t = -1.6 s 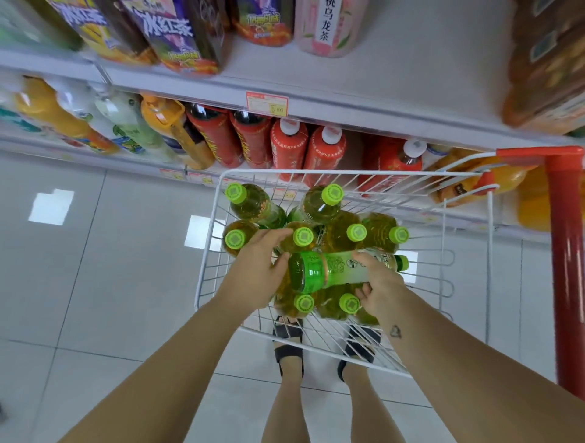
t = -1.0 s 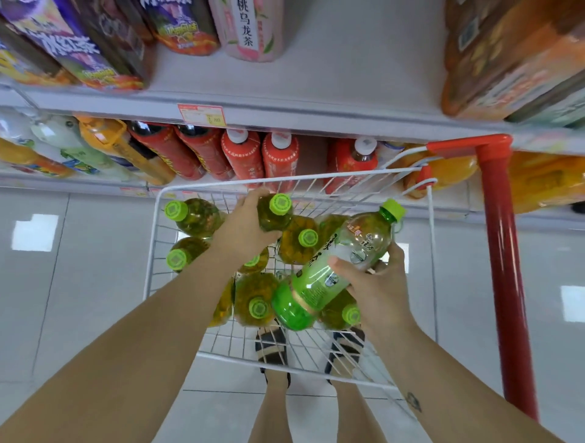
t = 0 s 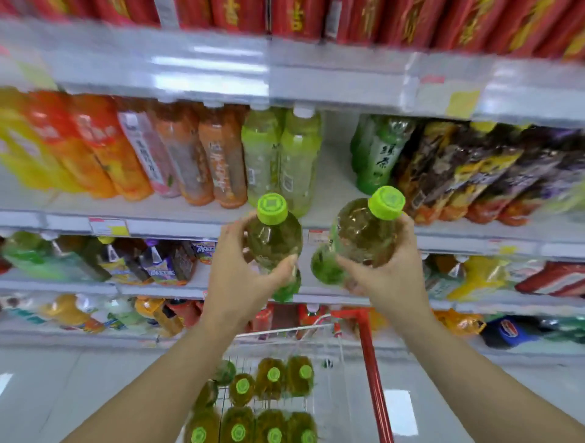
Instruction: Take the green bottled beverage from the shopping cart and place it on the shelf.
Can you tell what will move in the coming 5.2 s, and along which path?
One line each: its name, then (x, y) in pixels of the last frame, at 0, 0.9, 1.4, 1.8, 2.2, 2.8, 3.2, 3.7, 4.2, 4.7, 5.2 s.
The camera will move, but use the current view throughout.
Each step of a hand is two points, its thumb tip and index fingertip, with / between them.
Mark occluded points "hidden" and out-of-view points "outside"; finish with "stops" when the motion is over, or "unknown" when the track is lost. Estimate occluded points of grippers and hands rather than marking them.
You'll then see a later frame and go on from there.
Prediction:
small green tea bottle: (358, 237) (346, 166) (344, 158) (340, 146) (340, 146) (340, 146) (340, 146) hidden hidden hidden hidden
small green tea bottle: (275, 245) (273, 218) (277, 216) (306, 199) (371, 178) (351, 165) (353, 162) (346, 148) (339, 147) hidden hidden
small green tea bottle: (206, 395) (206, 395) (206, 395) (206, 395) (206, 395) (206, 395) (206, 395) (206, 395) (206, 395) (206, 395) (193, 392)
left hand: (297, 260)/(267, 216) (290, 234)/(265, 193) (293, 234)/(270, 197) (324, 218)/(296, 182) (378, 202)/(352, 162) (284, 241)/(274, 209) (281, 249)/(276, 222) (279, 247)/(275, 218) (240, 304)/(249, 288) (168, 431)/(171, 409) (167, 428)/(169, 404)
right hand: (333, 255)/(370, 207) (344, 182)/(356, 155) (337, 198)/(333, 180) (329, 240)/(324, 206) (342, 225)/(352, 198) (338, 189)/(349, 164) (332, 219)/(333, 203) (331, 190)/(331, 161) (317, 300)/(306, 292) (222, 402)/(216, 376) (195, 401)/(192, 383)

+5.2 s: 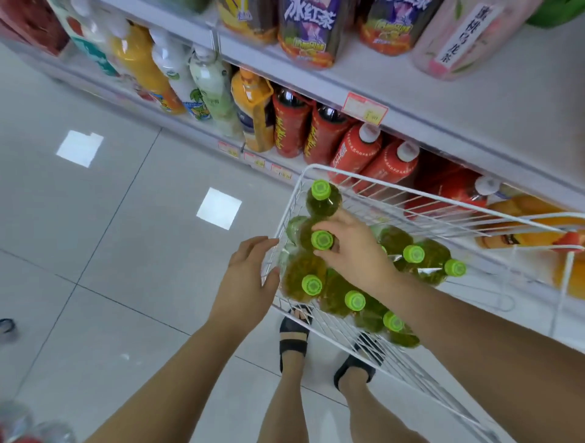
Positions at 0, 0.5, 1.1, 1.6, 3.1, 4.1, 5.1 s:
small green tea bottle: (308, 235) (326, 197) (241, 216) (427, 186) hidden hidden hidden
small green tea bottle: (324, 201) (324, 201) (334, 220) (523, 209) hidden hidden hidden
small green tea bottle: (356, 252) (356, 252) (356, 252) (356, 252) (356, 252) (356, 252) (380, 251)
left hand: (275, 266)/(278, 237) (336, 244)/(311, 188) (264, 246)/(234, 214) (490, 258)/(403, 147) unknown
right hand: (314, 249)/(310, 224) (344, 139)/(342, 119) (337, 219)/(342, 201) outside unknown

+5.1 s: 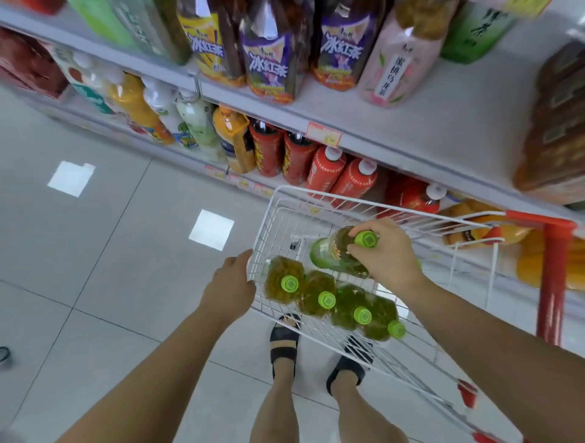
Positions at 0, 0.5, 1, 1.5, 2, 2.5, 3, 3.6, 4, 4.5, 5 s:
small green tea bottle: (340, 250) outside outside outside hidden hidden hidden hidden hidden outside outside
large green tea bottle: (283, 279) (283, 279) (283, 279) (283, 279) (283, 279) (284, 283) (358, 312) (425, 328) (570, 341) outside (521, 126)
white wire shopping cart with red handle: (375, 288) (375, 288) (375, 288) (375, 288) (375, 288) (371, 281) (451, 314) (501, 329) (491, 325) stops
left hand: (250, 277)/(250, 245) outside unknown

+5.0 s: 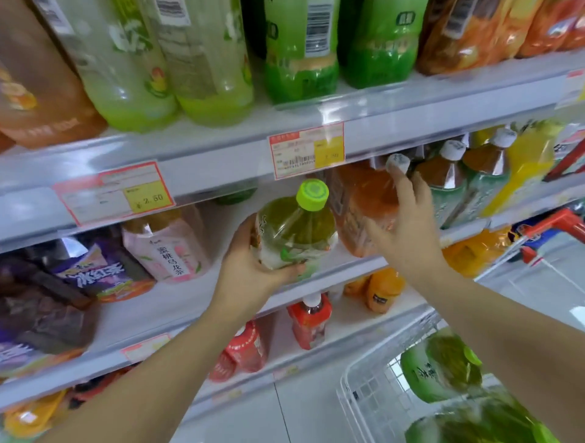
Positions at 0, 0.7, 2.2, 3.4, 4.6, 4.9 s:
large green tea bottle: (294, 232) (289, 198) (268, 158) stops
large green tea bottle: (439, 365) hidden (446, 377) (384, 270) (281, 176) (283, 179)
left hand: (313, 270)/(278, 218) (300, 208)/(270, 178) (395, 348)/(413, 336) (421, 333)/(345, 268) (284, 197)/(252, 160) (287, 206)/(270, 171)
right hand: (366, 214)/(391, 162) (358, 219)/(374, 181) (458, 367)/(455, 333) (397, 242)/(419, 256) (364, 220)/(378, 174) (372, 228)/(380, 175)

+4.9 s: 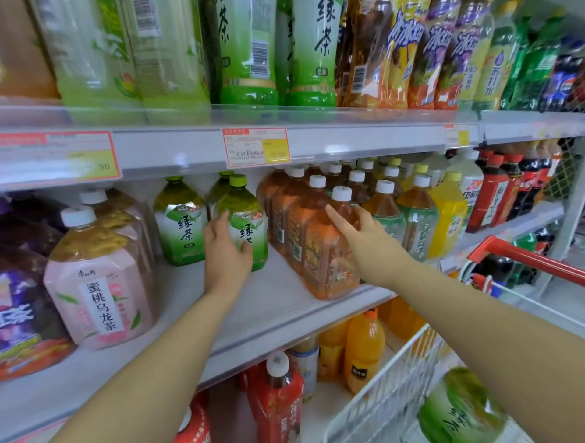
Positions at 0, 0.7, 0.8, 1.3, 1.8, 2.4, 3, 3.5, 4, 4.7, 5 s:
large green tea bottle: (241, 227) (233, 212) stops
large green tea bottle: (460, 409) (460, 411) (458, 412) (479, 415) (366, 283) (217, 267) (260, 249) (255, 247) stops
large green tea bottle: outside outside outside outside outside outside outside outside outside outside (497, 371)
left hand: (245, 243)/(227, 209) (386, 378)/(407, 358) (382, 376)/(405, 358) (388, 379)/(408, 361) (423, 356)/(339, 249) (236, 275)/(176, 227) (266, 258)/(227, 216) (259, 259)/(213, 219) (391, 382)/(399, 353) (369, 378)/(393, 349) (385, 369)/(398, 344)
right hand: (329, 254)/(328, 202) (480, 388)/(466, 355) (476, 388)/(465, 363) (465, 368)/(484, 367) (345, 205)/(376, 226) (312, 253)/(320, 210) (314, 252)/(318, 209) (326, 256)/(327, 206) (538, 432)/(515, 402) (528, 442)/outside (496, 321)/(500, 319)

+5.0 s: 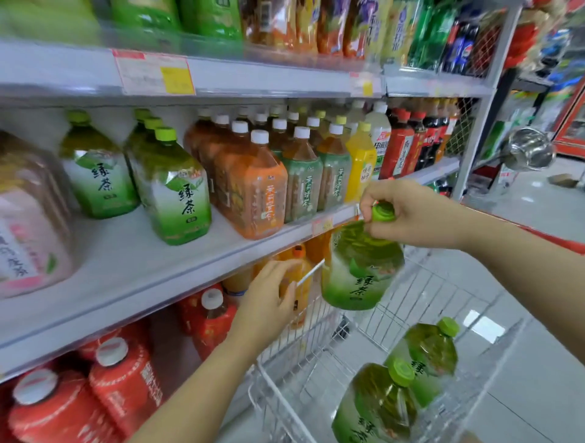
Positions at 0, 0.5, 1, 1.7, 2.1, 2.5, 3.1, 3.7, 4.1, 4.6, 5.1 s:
large green tea bottle: (362, 260) (226, 237) (109, 213) (124, 216) (120, 216) (107, 204) (109, 192) (103, 188) stops
large green tea bottle: (423, 361) (423, 361) (423, 361) (423, 361) (423, 361) (423, 361) (423, 361) (423, 361) (421, 356) (405, 292) hidden
left hand: (294, 280)/(305, 260) (240, 240)/(193, 180) (112, 192)/(47, 153) (115, 182)/(59, 143) (123, 204)/(97, 134) (94, 194)/(98, 152) (66, 186)/(101, 140) (267, 270)/(274, 258) (284, 298)/(293, 281) (289, 286)/(296, 269) (261, 261)/(227, 173)
right hand: (366, 226)/(365, 223) (203, 170)/(200, 163) (232, 187)/(238, 153) (239, 195)/(239, 154) (241, 193)/(239, 154) (241, 193)/(239, 153) (243, 200)/(239, 153) (330, 273)/(318, 263) (428, 342)/(421, 325) (386, 257)/(398, 250) (228, 182)/(230, 171)

